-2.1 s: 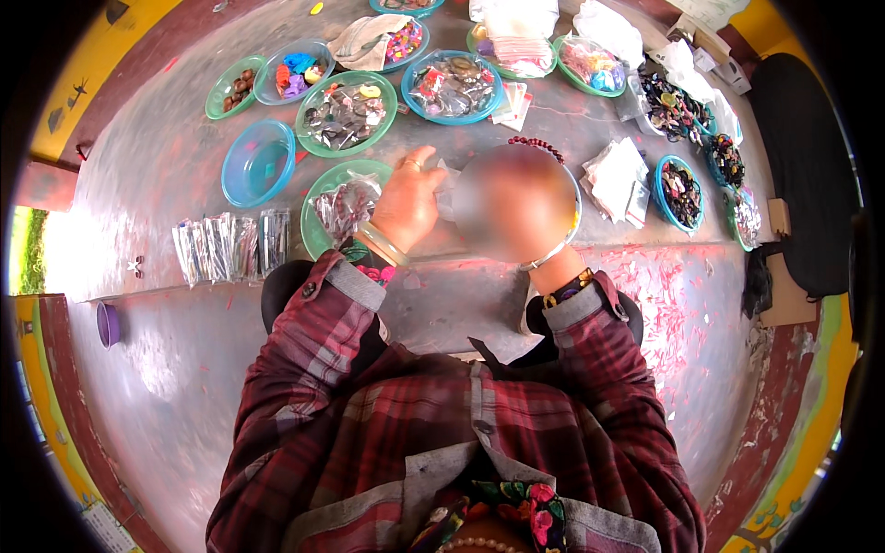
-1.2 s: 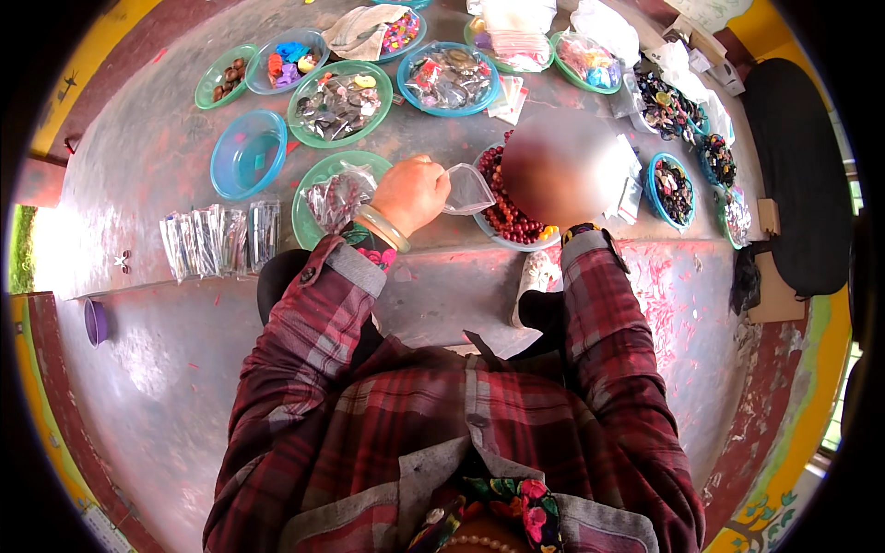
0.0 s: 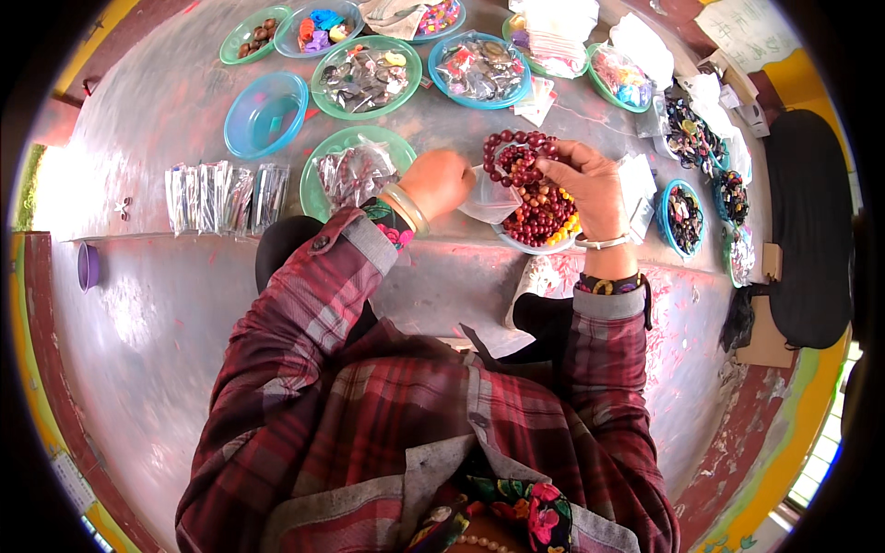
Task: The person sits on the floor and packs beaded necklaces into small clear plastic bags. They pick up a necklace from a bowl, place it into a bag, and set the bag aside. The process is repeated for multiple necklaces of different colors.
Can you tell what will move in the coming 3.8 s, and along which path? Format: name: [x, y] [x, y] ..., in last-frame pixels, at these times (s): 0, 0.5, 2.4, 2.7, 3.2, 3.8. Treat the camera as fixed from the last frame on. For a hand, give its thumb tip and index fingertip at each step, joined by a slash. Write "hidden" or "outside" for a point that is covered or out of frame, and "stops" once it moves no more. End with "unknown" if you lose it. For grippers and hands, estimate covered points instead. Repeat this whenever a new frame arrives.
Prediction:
dark red bead bracelet: [519, 156] [500, 186] [480, 193] [478, 194] hidden hidden
dark red bead bracelet: hidden hidden [599, 136] [577, 136] [510, 186] [490, 191]
left hand: [469, 174]/[459, 177] [478, 171]/[475, 172] [467, 177]/[462, 181] [468, 175]/[462, 179] [474, 177]/[469, 179] [478, 182]/[473, 187]
right hand: [542, 163]/[540, 151] [517, 192]/[517, 188] [601, 138]/[606, 135] [598, 141]/[600, 131] [522, 192]/[523, 181] [500, 197]/[498, 195]

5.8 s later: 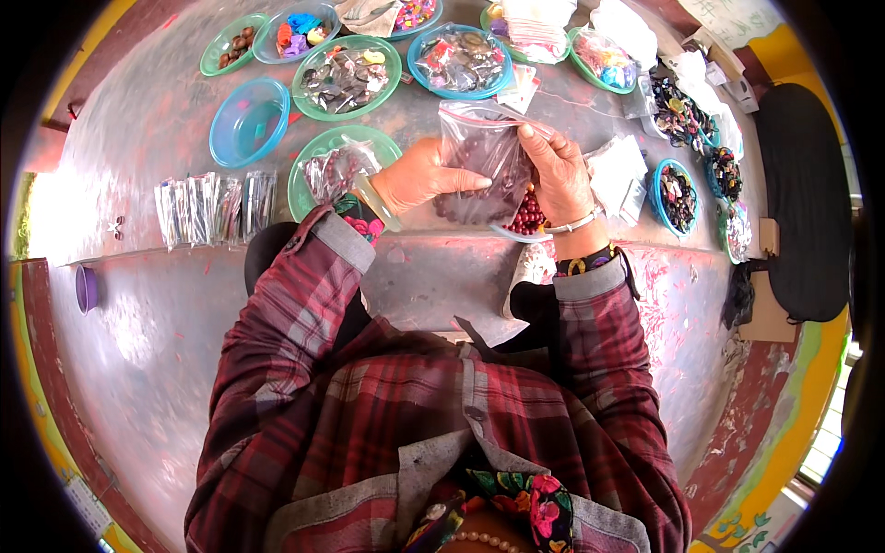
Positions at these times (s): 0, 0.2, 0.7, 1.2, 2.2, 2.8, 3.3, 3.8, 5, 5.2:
small clear zip bag: [483, 163] [479, 168] [485, 172] [482, 160] [320, 131] [360, 179] [363, 178] [359, 179] [339, 174] [340, 170]
dark red bead bracelet: [473, 202] [467, 208] [479, 214] [476, 199] [325, 165] hidden hidden hidden hidden hidden
dark red bead bracelet: [489, 156] [489, 151] [492, 160] [482, 144] [319, 120] hidden hidden hidden hidden hidden
left hand: [486, 173]/[498, 148] [467, 135]/[484, 147] [484, 160]/[501, 154] [475, 153]/[490, 144] [308, 125]/[319, 116] [366, 199]/[358, 190] [367, 185]/[358, 171] [374, 173]/[375, 172] [387, 186]/[386, 185] [388, 178]/[387, 177]
right hand: [528, 129]/[510, 126] [525, 129]/[509, 128] [529, 127]/[517, 130] [506, 138]/[502, 131] [518, 126]/[500, 129] [490, 145]/[474, 156] [474, 156]/[462, 166] [472, 164]/[463, 173] [461, 184]/[455, 188] [477, 180]/[473, 183]

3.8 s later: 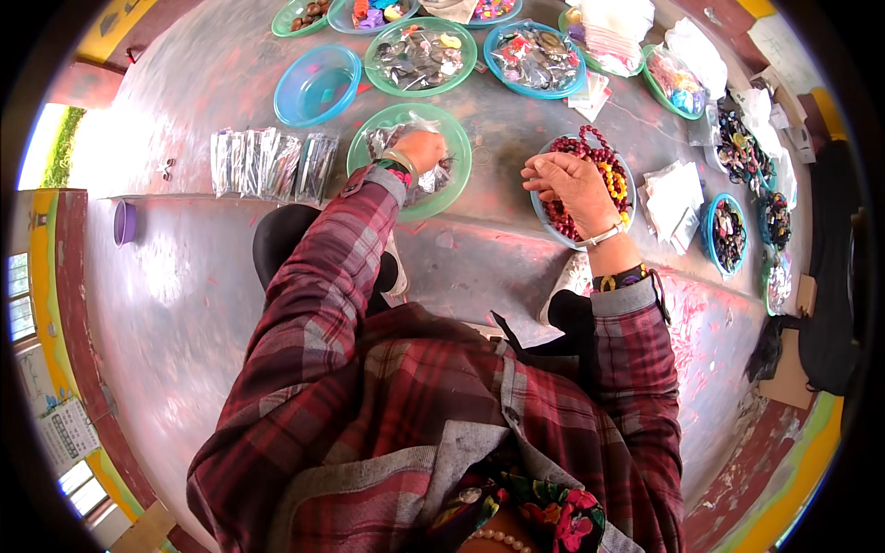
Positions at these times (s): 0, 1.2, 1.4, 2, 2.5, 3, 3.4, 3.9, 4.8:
small clear zip bag: [422, 158] [401, 149] stops
small clear zip bag: hidden hidden hidden [672, 193] [672, 193] [673, 192] [675, 155] [545, 183] [546, 172]
left hand: [438, 154]/[439, 154] [448, 169]/[448, 168] [451, 161]/[450, 160] [521, 175]/[514, 173] [524, 192]/[521, 189] [526, 197]/[519, 195] [534, 179]/[531, 177] [531, 157]/[534, 163] [533, 150]/[543, 156]
right hand: [539, 159]/[528, 166] [525, 178]/[518, 181] [542, 176]/[536, 179] [674, 214]/[678, 218] [659, 207]/[659, 208] [686, 203]/[684, 203] [685, 156]/[680, 151] [542, 148]/[542, 157] [548, 146]/[549, 159]

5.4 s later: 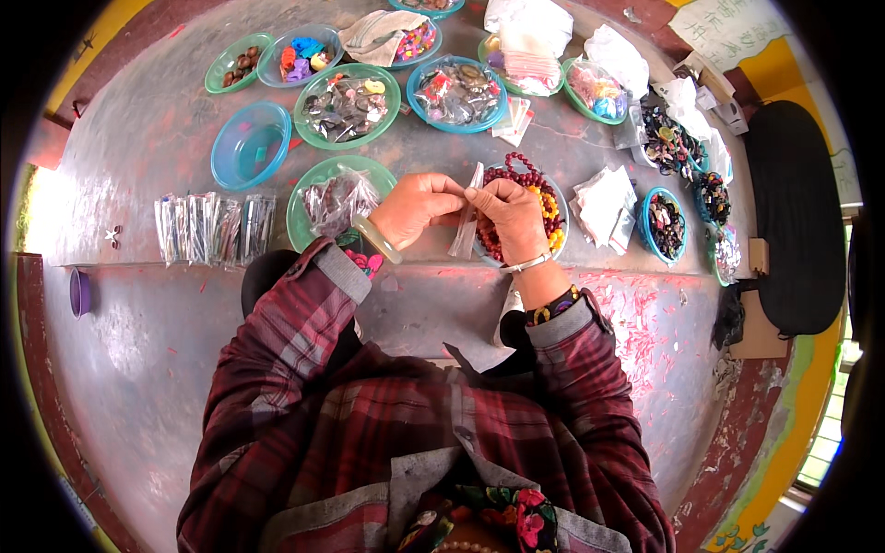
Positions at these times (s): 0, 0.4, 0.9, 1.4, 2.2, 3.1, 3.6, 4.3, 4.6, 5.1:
small clear zip bag: [467, 213] [463, 202] [454, 199] [452, 204] [466, 227] [448, 218] [456, 220] [464, 215] [463, 214] [459, 193]
dark red bead bracelet: hidden hidden hidden hidden hidden hidden [513, 167] [467, 213] [464, 220] hidden
left hand: [458, 197]/[468, 198] [448, 186]/[452, 188] [430, 181]/[426, 173] [447, 202]/[439, 197] [456, 219]/[461, 215] [423, 197]/[416, 200] [430, 200]/[420, 203] [452, 200]/[448, 199] [450, 198]/[445, 206] [439, 174]/[435, 187]
right hand: [471, 188]/[477, 203] [485, 195]/[493, 200] [487, 202]/[490, 188] [483, 211]/[485, 207] [486, 227]/[484, 219] [496, 197]/[495, 190] [533, 165]/[535, 154] [479, 214]/[479, 211] [478, 206]/[479, 190] [496, 209]/[498, 167]

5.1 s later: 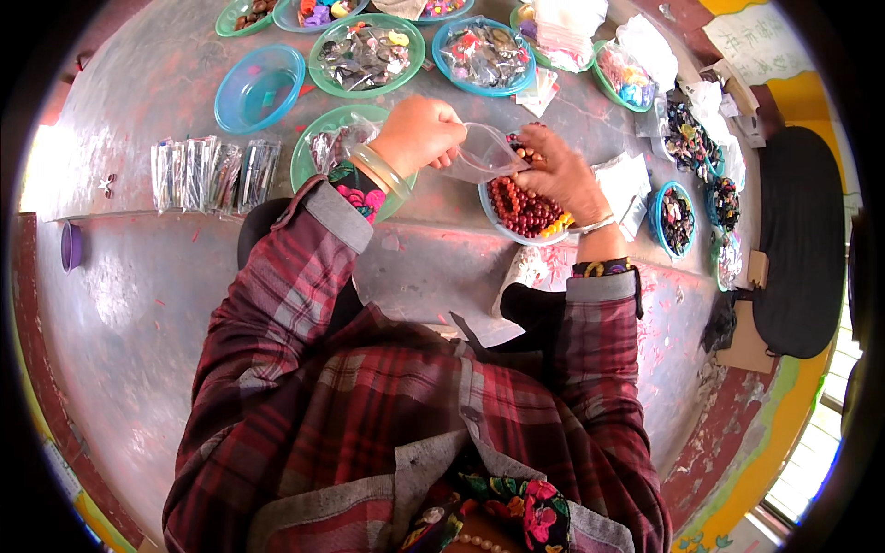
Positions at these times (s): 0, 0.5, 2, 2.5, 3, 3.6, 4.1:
small clear zip bag: [483, 153] [472, 153] [493, 183] [499, 184] [517, 187] [502, 187] [506, 149]
dark red bead bracelet: hidden hidden hidden hidden [494, 216] [480, 229] [487, 180]
dark red bead bracelet: hidden hidden [517, 175] [513, 176] [521, 189] [510, 180] [509, 157]
left hand: [466, 131]/[458, 145] [458, 132]/[450, 146] [485, 166]/[478, 164] [504, 160]/[503, 155] [502, 225]/[526, 191] [510, 190]/[530, 168] [492, 126]/[512, 125]
right hand: [520, 176]/[525, 133] [523, 214]/[520, 212] [516, 180]/[516, 164] [516, 180]/[509, 163] [542, 173]/[537, 155] [552, 146]/[541, 120] [535, 143]/[529, 121]

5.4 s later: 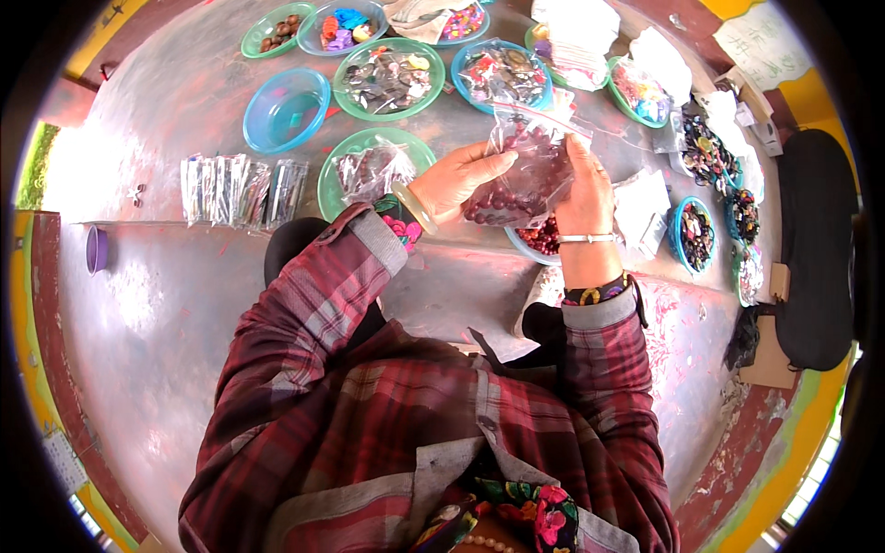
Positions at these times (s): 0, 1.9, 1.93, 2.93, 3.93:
small clear zip bag: [526, 166] [373, 175] [372, 173] [397, 166] [397, 166]
left hand: [507, 150]/[529, 152] [417, 187]/[405, 160] [418, 187]/[405, 160] [458, 181]/[466, 169] [481, 203]/[483, 193]
right hand: [574, 138]/[562, 132] [658, 160]/[635, 155] [667, 164]/[644, 157] [626, 236]/[632, 232] [632, 218]/[628, 218]

